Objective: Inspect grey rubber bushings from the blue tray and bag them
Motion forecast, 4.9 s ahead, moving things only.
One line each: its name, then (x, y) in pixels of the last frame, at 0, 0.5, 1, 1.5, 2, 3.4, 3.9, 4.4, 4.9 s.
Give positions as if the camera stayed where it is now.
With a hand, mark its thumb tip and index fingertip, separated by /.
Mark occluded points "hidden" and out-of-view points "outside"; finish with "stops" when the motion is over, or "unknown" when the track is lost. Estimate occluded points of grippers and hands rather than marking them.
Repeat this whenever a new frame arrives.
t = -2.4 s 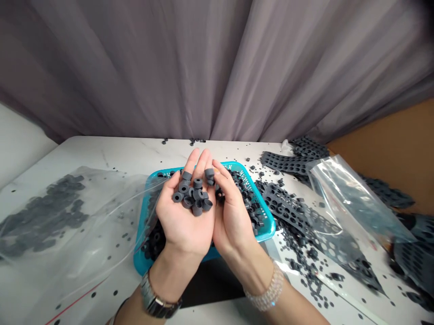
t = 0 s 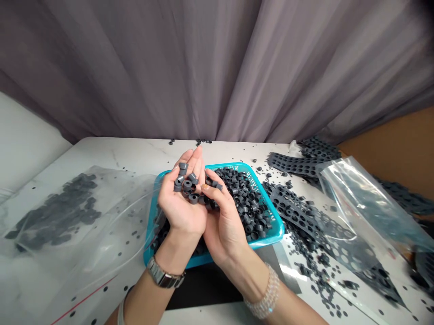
handful of grey rubber bushings: (188, 184) (189, 186) (182, 183) (187, 188) (192, 189) (58, 184) outside (120, 195) (170, 206)
small bunch of grey rubber bushings: (212, 194) (211, 196) (212, 198) (237, 187) (224, 195) (178, 229) (154, 217) (132, 206) (132, 206)
left hand: (178, 166)/(188, 151) (183, 168)/(186, 158) (178, 166)/(180, 154) (184, 173)/(188, 160) (190, 171)/(194, 161) (69, 155)/(59, 141) outside (117, 157)/(128, 155) (167, 166)/(190, 161)
right hand: (205, 184)/(210, 169) (203, 188)/(206, 170) (219, 185)/(211, 172) (241, 167)/(231, 172) (202, 191)/(192, 191) (150, 229)/(143, 229) (67, 221)/(81, 211) (149, 198)/(147, 208) (179, 223)/(186, 219)

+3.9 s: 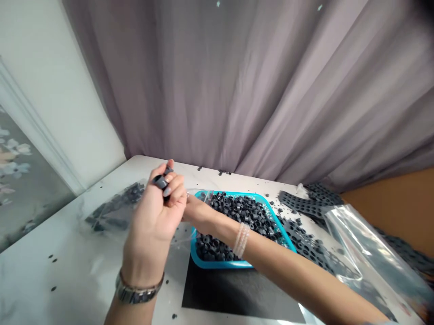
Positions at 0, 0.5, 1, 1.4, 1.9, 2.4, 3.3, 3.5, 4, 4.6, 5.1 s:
handful of grey rubber bushings: (163, 181) (216, 195) (238, 206) (241, 205) (243, 207) (242, 208) (227, 205) (228, 206) (234, 207) (243, 212) (245, 212)
small bunch of grey rubber bushings: (190, 225) (174, 214) stops
left hand: (168, 167)/(168, 162) (217, 176)/(223, 176) (241, 185)/(246, 184) (245, 188)/(247, 191) (243, 187)/(249, 189) (242, 186)/(247, 189) (227, 193)/(229, 186) (225, 192)/(232, 183) (224, 192)/(237, 183) (226, 191)/(241, 183) (233, 199)/(241, 182)
right hand: (168, 207)/(174, 203) (215, 202)/(215, 208) (249, 212)/(249, 212) (252, 211)/(251, 210) (254, 213)/(256, 210) (254, 213)/(254, 211) (261, 206)/(259, 197) (261, 205)/(254, 197) (244, 205)/(244, 193) (255, 207)/(250, 194) (263, 207)/(253, 193)

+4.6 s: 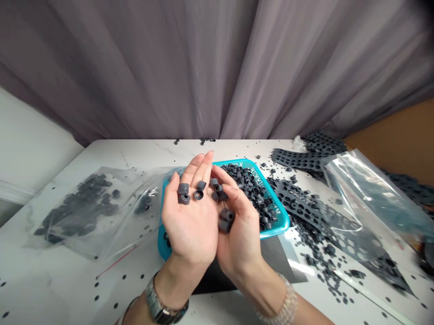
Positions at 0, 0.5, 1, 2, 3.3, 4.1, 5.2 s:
handful of grey rubber bushings: (207, 196) (211, 194) (210, 195) (223, 197) (231, 196) hidden (232, 191)
left hand: (177, 171)/(202, 153) (191, 180)/(201, 152) (183, 175)/(204, 150) (222, 185)/(219, 150) (223, 172)/(229, 167) (210, 162)/(214, 160) (221, 171)/(219, 170)
right hand: (225, 185)/(219, 166) (240, 180)/(225, 164) (219, 183)/(222, 166) (230, 176)/(220, 170) (238, 175)/(226, 164) (211, 176)/(199, 173) (228, 169)/(229, 176)

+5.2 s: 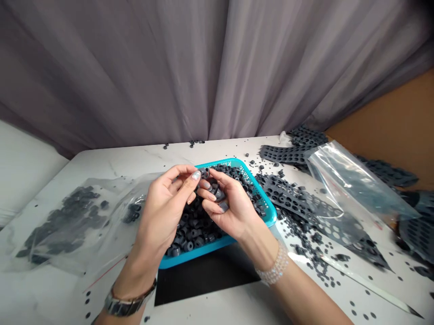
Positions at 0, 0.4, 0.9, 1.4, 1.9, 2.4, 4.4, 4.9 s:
clear zip bag of bushings: (83, 229) (83, 229) (83, 229) (83, 229) (83, 229) (83, 229) hidden (96, 218)
large handful of grey rubber bushings: hidden hidden hidden hidden hidden hidden (213, 197) (221, 176)
left hand: (201, 174)/(200, 173) (206, 186)/(216, 178) (218, 201)/(223, 204) (205, 187)/(206, 190) (199, 176)/(204, 175) (149, 191)/(143, 179) unknown
right hand: (210, 171)/(211, 178) (216, 178)/(212, 173) (224, 173)/(219, 169) (209, 172)/(208, 173) (211, 168)/(209, 171) (203, 175)/(201, 175) (212, 207)/(200, 187) (223, 179)/(210, 176)

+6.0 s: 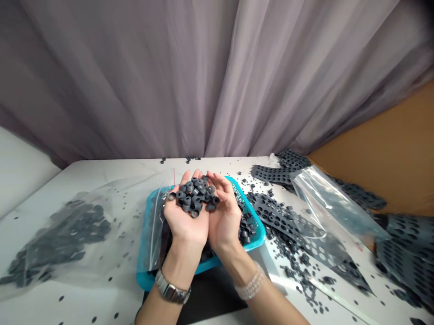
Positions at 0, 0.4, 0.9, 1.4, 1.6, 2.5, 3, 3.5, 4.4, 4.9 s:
large handful of grey rubber bushings: (194, 195) (190, 194) (187, 196) (186, 196) (189, 196) (207, 203) (209, 205) (204, 202) (205, 202) (196, 201)
left hand: (181, 184)/(187, 170) (173, 184)/(185, 168) (167, 187)/(180, 170) (167, 187)/(179, 171) (167, 189)/(181, 174) (201, 194)/(205, 187) (204, 195)/(207, 185) (198, 191)/(202, 181) (198, 194)/(203, 181) (188, 193)/(193, 178)
right hand: (218, 193)/(216, 176) (218, 187)/(220, 174) (217, 197)/(217, 172) (222, 192)/(215, 167) (223, 190)/(215, 170) (222, 174)/(216, 169) (225, 174)/(217, 160) (219, 181)/(215, 176) (225, 172)/(217, 168) (233, 176)/(230, 169)

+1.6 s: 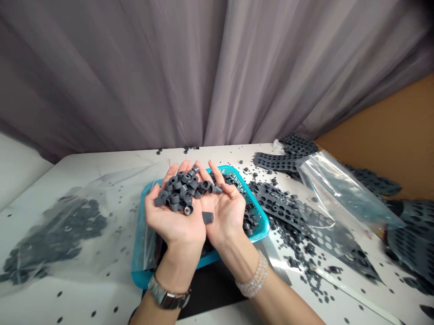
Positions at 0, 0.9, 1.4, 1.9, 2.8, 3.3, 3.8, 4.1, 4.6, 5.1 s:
large handful of grey rubber bushings: (182, 190) (204, 196) (206, 197) (201, 194) (202, 195) (192, 193) (180, 189) (179, 188) (178, 187) (175, 187)
left hand: (156, 182)/(173, 165) (198, 185)/(202, 178) (201, 187)/(204, 176) (194, 183)/(198, 172) (194, 186)/(199, 172) (183, 185)/(189, 169) (165, 178)/(175, 160) (168, 180)/(175, 162) (165, 177)/(171, 158) (161, 176)/(167, 157)
right hand: (221, 181)/(213, 159) (219, 163)/(212, 157) (222, 163)/(214, 146) (217, 171)/(211, 166) (223, 161)/(213, 156) (232, 165)/(229, 157) (200, 178)/(200, 168) (210, 178)/(206, 172) (214, 182)/(209, 175) (198, 186)/(200, 174)

